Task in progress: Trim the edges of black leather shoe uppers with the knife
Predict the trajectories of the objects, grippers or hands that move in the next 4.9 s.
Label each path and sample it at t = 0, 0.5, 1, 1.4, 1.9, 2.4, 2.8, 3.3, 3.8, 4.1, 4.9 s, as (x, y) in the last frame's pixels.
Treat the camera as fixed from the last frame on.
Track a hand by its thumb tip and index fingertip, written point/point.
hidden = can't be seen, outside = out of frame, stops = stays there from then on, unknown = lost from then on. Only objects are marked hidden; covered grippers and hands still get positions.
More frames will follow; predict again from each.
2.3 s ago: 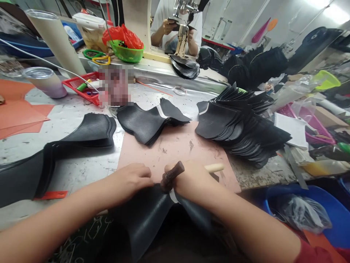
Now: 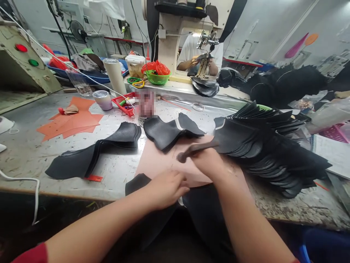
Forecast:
wooden-handled hammer: hidden hidden (250, 176) (254, 175) (251, 172) (244, 177) (238, 181) (235, 178) (232, 175) (233, 176) (225, 178)
black leather shoe upper: (180, 202) (160, 188) (104, 139) (171, 134) stops
black leather shoe upper: (173, 128) (173, 128) (173, 128) (176, 126) (184, 124) (189, 203) (190, 210) (195, 214) (192, 211) (191, 212) (189, 210)
left hand: (187, 191)/(185, 187) (153, 171)/(152, 173) (108, 130)/(101, 132) (181, 130)/(179, 127) (188, 144)/(192, 141) (214, 187)/(211, 188) (209, 184)/(212, 183) (213, 183)/(217, 186) (211, 184)/(213, 186) (209, 185)/(210, 188) (204, 188)/(202, 192)

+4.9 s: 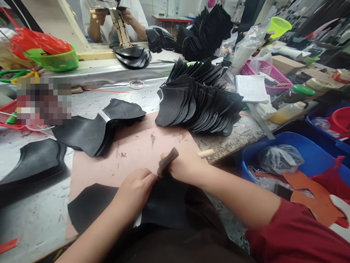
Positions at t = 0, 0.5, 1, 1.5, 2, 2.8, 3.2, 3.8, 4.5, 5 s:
wooden-handled hammer: (170, 159) (164, 168) (157, 173) (151, 177) (146, 181) (131, 189) (126, 187) (113, 185) (98, 190) (88, 189)
black leather shoe upper: (146, 210) (142, 210) (139, 210) (137, 213) (135, 214) (128, 220) (125, 222) (120, 228) (114, 233) (118, 231)
left hand: (152, 180)/(156, 183) (142, 186)/(151, 189) (134, 192)/(144, 194) (128, 197)/(139, 197) (120, 200)/(134, 202) (103, 203)/(115, 208) (94, 205)/(108, 210) (85, 207)/(99, 211) (75, 207)/(90, 211) (60, 235)/(82, 220)
right hand: (171, 164)/(169, 166) (163, 169)/(162, 172) (156, 177)/(155, 180) (151, 181)/(150, 184) (144, 185)/(144, 188) (132, 192)/(129, 196) (124, 194)/(123, 197) (112, 194)/(110, 195) (101, 197)/(101, 199) (91, 196)/(95, 196)

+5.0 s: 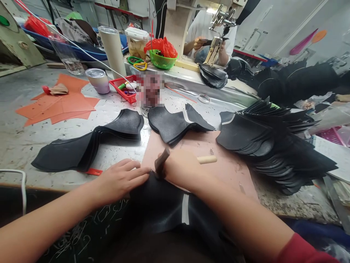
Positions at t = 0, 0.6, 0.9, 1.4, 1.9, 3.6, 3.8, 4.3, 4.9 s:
wooden-handled hammer: (163, 159) (161, 154) (190, 186) (263, 180) (258, 180) hidden (245, 168) (243, 169) (244, 164)
black leather shoe upper: (182, 208) (182, 211) (183, 215) (192, 226) (96, 131) (174, 117) stops
black leather shoe upper: (181, 120) (181, 120) (181, 120) (181, 120) (181, 120) (200, 201) (199, 202) stops
left hand: (133, 180)/(147, 179) (149, 191)/(155, 190) (153, 192)/(152, 197) (195, 206)/(189, 203) (104, 120)/(95, 125) (216, 181)/(217, 180) (220, 180)/(217, 180) (224, 176)/(224, 178) (221, 176)/(221, 178)
right hand: (166, 166)/(164, 167) (162, 158)/(160, 158) (190, 186)/(185, 188) (248, 178)/(239, 178) (245, 175)/(243, 174) unknown

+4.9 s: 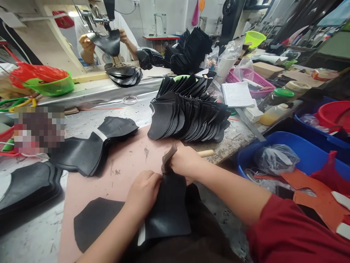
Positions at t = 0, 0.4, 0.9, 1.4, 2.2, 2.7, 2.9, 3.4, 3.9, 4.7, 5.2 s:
wooden-handled hammer: (170, 156) (168, 159) (163, 168) (171, 157) (161, 167) (157, 172) (154, 172) (149, 180) (143, 186) (131, 192) (123, 191)
black leather shoe upper: (150, 221) (149, 222) (147, 224) (153, 205) (149, 206) (145, 207) (145, 207) (142, 210) (140, 211) (135, 222) (130, 223)
left hand: (158, 180)/(161, 180) (156, 184)/(160, 184) (152, 190)/(156, 192) (157, 180)/(161, 180) (146, 188)/(153, 189) (141, 192)/(148, 193) (140, 195)/(147, 195) (133, 198)/(141, 200) (127, 200)/(137, 202) (109, 205)/(121, 210) (101, 209)/(112, 212)
right hand: (173, 160)/(172, 161) (172, 164)/(171, 166) (167, 173)/(167, 176) (174, 161)/(173, 162) (166, 171)/(163, 171) (160, 176)/(158, 178) (157, 179)/(156, 182) (151, 183)/(150, 186) (145, 188)/(144, 191) (133, 194)/(131, 197) (124, 196)/(122, 197)

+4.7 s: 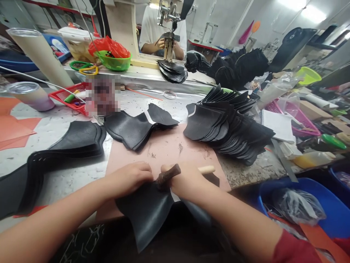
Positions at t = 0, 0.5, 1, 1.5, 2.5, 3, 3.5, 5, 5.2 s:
wooden-handled hammer: (170, 174) (161, 170) (155, 164) (147, 164) (194, 144) (235, 160) hidden (230, 169) (234, 171)
black leather shoe upper: (167, 201) (162, 201) (160, 201) (159, 200) (174, 203) (48, 160) (122, 130) stops
black leather shoe upper: (143, 123) (143, 123) (143, 123) (143, 123) (143, 123) (143, 123) (143, 123) (143, 123) (163, 202)
left hand: (146, 177)/(153, 185) (140, 177)/(147, 184) (133, 175)/(140, 182) (125, 183)/(135, 184) (176, 198)/(169, 187) (88, 138)/(86, 147) (30, 136)/(19, 149) (194, 197)/(187, 191) (187, 181)/(191, 176)
right hand: (173, 176)/(168, 178) (163, 174)/(158, 174) (156, 173)/(152, 174) (150, 170)/(148, 171) (191, 150)/(186, 151) (224, 162)/(218, 159) unknown

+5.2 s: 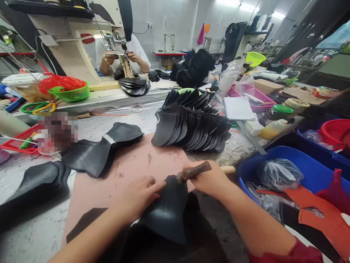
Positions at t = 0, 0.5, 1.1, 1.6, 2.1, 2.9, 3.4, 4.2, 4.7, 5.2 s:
wooden-handled hammer: (195, 171) (174, 165) (171, 168) (178, 163) (173, 168) (163, 180) (158, 185) (149, 193) (150, 191) (145, 198)
left hand: (157, 194)/(163, 187) (163, 185)/(166, 181) (163, 183)/(169, 182) (160, 186)/(165, 186) (157, 189)/(163, 190) (144, 201)/(154, 202) (139, 206)/(148, 207) (129, 214)/(137, 215) (124, 215)/(137, 217) (117, 216)/(132, 219)
right hand: (190, 174)/(187, 176) (178, 168)/(176, 171) (177, 168)/(175, 171) (178, 167)/(176, 167) (176, 173)/(174, 175) (167, 184)/(164, 186) (160, 191)/(158, 193) (153, 196)/(151, 197) (147, 197)/(145, 199) (146, 200)/(146, 205)

